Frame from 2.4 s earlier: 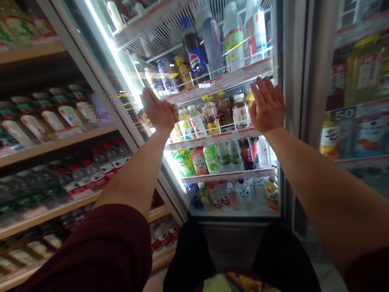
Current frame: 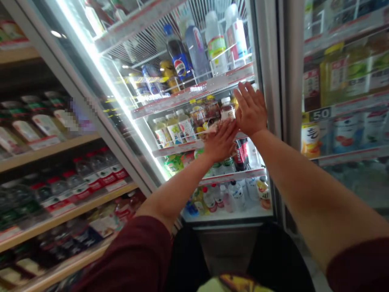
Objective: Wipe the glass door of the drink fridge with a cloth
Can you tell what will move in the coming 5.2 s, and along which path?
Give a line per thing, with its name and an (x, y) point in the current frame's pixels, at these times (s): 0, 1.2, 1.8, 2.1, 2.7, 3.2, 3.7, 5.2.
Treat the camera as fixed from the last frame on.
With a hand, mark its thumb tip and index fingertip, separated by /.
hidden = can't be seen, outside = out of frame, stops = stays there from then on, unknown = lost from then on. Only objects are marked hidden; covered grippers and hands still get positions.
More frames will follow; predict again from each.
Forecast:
beige patterned cloth: (218, 135) (142, 127) (214, 79) (187, 64) (127, 144) (132, 114) (190, 94) (226, 102)
left hand: (231, 141)/(237, 125) (152, 116)/(134, 106) (234, 81)/(238, 56) (204, 60)/(204, 31) (135, 128)/(117, 122) (137, 93)/(117, 90) (207, 87)/(198, 63) (170, 123)/(162, 108)
right hand: (238, 109)/(231, 89) (238, 109)/(231, 90) (238, 109)/(231, 90) (239, 110)/(232, 90) (239, 110)/(232, 89) (238, 111)/(232, 90) (239, 110)/(231, 91) (219, 109)/(216, 89)

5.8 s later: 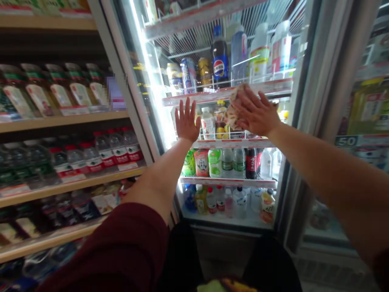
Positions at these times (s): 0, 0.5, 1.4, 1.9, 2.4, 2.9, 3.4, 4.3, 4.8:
beige patterned cloth: (244, 109) (230, 103) (220, 101) (213, 115) (232, 119) (248, 88) (254, 83) (225, 80) (212, 108)
right hand: (238, 119)/(234, 99) (229, 111)/(220, 93) (216, 111)/(210, 91) (212, 125)/(200, 112) (231, 127)/(220, 114) (237, 102)/(243, 75) (240, 101)/(246, 75) (215, 93)/(216, 69) (206, 120)/(198, 98)

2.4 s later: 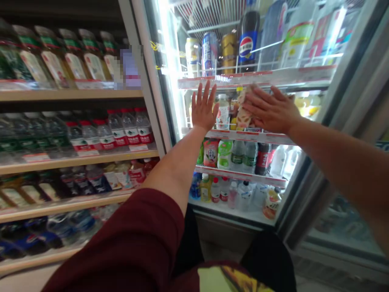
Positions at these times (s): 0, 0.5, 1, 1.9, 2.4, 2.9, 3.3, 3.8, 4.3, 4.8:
beige patterned cloth: (254, 109) (281, 73) (289, 67) (254, 61) (233, 93) (244, 102) (242, 102) (205, 75) (245, 35) (263, 52)
left hand: (216, 105)/(215, 86) (215, 105)/(215, 87) (215, 104)/(215, 87) (215, 104)/(215, 87) (218, 98)/(211, 79) (244, 109)/(245, 91) (245, 107)/(248, 90) (216, 77)/(204, 63) (252, 44)/(245, 18) (265, 65)/(275, 39)
right hand: (251, 117)/(241, 102) (264, 89)/(278, 55) (268, 88)/(281, 56) (240, 77)/(246, 47) (224, 107)/(220, 81) (258, 100)/(247, 86) (298, 98)/(299, 74) (304, 97)/(302, 77) (305, 97)/(303, 78) (302, 98)/(303, 78)

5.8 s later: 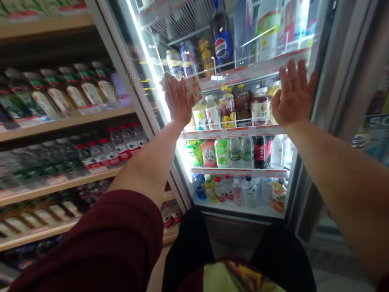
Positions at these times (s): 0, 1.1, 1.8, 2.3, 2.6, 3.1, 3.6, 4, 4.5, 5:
beige patterned cloth: (182, 90) (240, 112) (193, 100) (176, 100) (171, 99) (163, 108) (177, 132) (166, 104) (228, 144) (199, 71)
left hand: (191, 93)/(182, 80) (242, 121)/(247, 104) (199, 107)/(192, 91) (184, 104)/(176, 89) (179, 99)/(167, 92) (171, 109)/(159, 99) (185, 134)/(178, 121) (177, 101)/(163, 95) (231, 151)/(236, 140) (209, 81)/(198, 61)

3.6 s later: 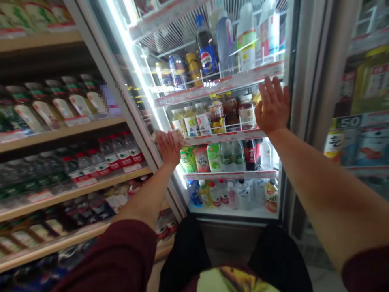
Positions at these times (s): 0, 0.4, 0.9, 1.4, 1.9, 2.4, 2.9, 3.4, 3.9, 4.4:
beige patterned cloth: (168, 140) (157, 114) (219, 150) (186, 83) (237, 132) (190, 104) (188, 141) (164, 145) (167, 134) (221, 142)
left hand: (176, 142)/(169, 129) (167, 111)/(153, 105) (222, 157)/(226, 145) (196, 92)/(185, 74) (238, 143)/(245, 129) (197, 114)/(192, 96) (192, 144)/(191, 131) (171, 145)/(162, 138) (178, 138)/(168, 127) (223, 149)/(224, 134)

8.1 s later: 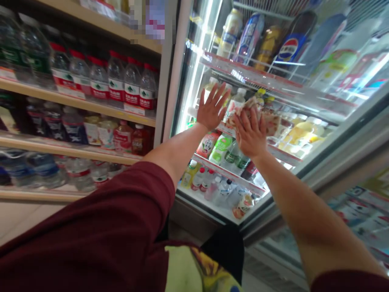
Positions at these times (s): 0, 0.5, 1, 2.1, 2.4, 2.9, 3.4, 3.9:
beige patterned cloth: (257, 119) (270, 112) (271, 116) (282, 94) (258, 115) (295, 87) (259, 118) (300, 131)
right hand: (235, 130)/(234, 114) (253, 125)/(248, 110) (250, 129)/(248, 113) (253, 110)/(255, 91) (244, 126)/(234, 116) (264, 98)/(274, 75) (246, 131)/(236, 122) (272, 132)/(285, 116)

